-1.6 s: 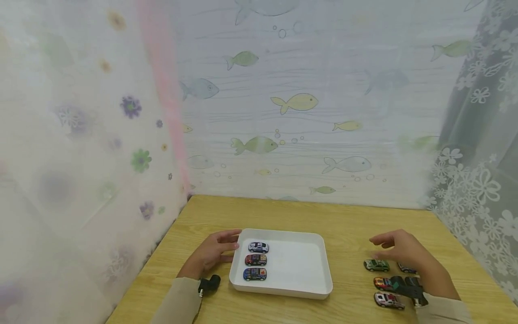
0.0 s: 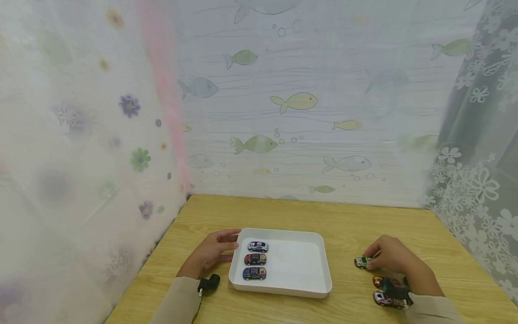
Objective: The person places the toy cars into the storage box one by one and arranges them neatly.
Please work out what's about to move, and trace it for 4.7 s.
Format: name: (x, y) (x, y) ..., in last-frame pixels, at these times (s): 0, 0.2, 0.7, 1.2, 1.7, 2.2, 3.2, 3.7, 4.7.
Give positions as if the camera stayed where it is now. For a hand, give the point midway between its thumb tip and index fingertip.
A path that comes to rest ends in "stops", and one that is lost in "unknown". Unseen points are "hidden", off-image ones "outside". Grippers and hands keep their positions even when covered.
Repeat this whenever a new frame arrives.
green toy car: (366, 263) (364, 262) (359, 261) (349, 252) (334, 241) (320, 238) (298, 240) (291, 242) (283, 245)
right hand: (362, 262) (360, 261) (355, 260) (346, 252) (330, 243) (317, 239) (295, 242) (288, 243) (280, 246)

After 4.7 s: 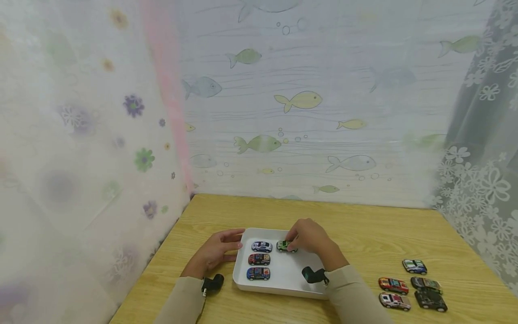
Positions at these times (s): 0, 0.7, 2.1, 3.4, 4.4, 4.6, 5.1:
right hand: (284, 246) (284, 248) (287, 244) (340, 257) (381, 279) (383, 282) (383, 284)

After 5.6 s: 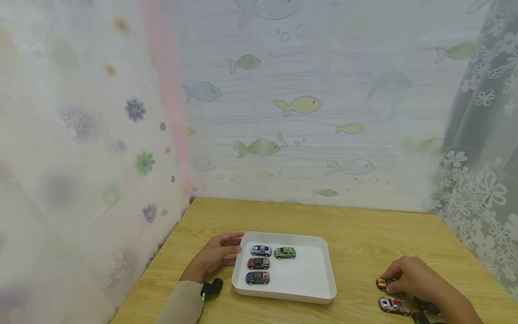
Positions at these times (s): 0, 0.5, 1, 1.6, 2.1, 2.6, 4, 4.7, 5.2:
red and orange toy car: (388, 286) (385, 283) (382, 281) (375, 278) (371, 276) (356, 257) (315, 243) (298, 252) (292, 259)
right hand: (380, 285) (377, 282) (374, 280) (367, 279) (363, 275) (350, 260) (312, 243) (294, 253) (289, 260)

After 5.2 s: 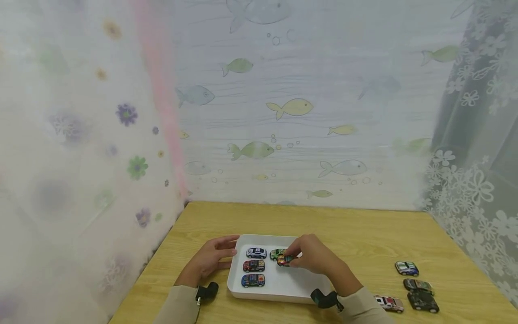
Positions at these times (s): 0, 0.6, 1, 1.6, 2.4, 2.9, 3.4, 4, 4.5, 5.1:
right hand: (285, 261) (281, 266) (280, 266) (280, 265) (290, 259) (310, 261) (338, 270) (367, 283) (381, 294) (386, 306)

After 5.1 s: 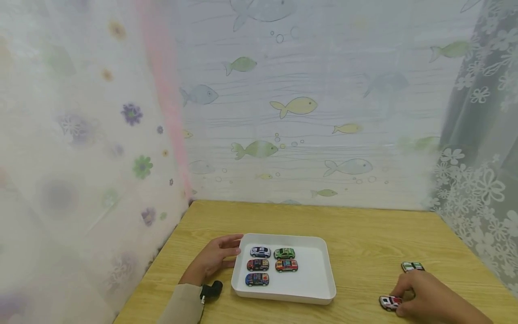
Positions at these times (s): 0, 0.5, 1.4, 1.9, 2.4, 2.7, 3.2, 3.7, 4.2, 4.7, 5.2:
white and red toy car: (393, 304) (388, 303) (372, 298) (360, 281) (346, 272) (338, 270) (324, 267) (312, 267) (302, 268) (293, 272) (289, 276)
right hand: (392, 307) (387, 306) (368, 301) (356, 285) (341, 276) (334, 273) (321, 271) (309, 271) (300, 272) (292, 273) (288, 278)

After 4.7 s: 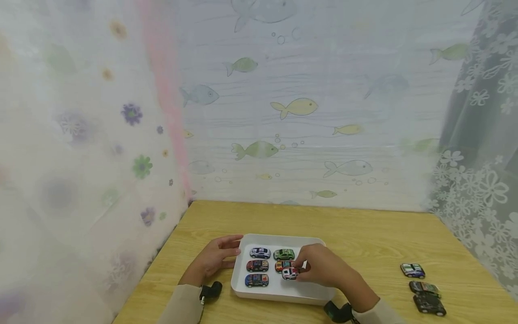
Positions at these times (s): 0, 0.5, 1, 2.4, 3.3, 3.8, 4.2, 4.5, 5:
white and red toy car: (293, 274) (289, 277) (286, 281) stops
right hand: (292, 274) (288, 279) (286, 281) (294, 270) (342, 254) (368, 247) (386, 248) (396, 251) (404, 259)

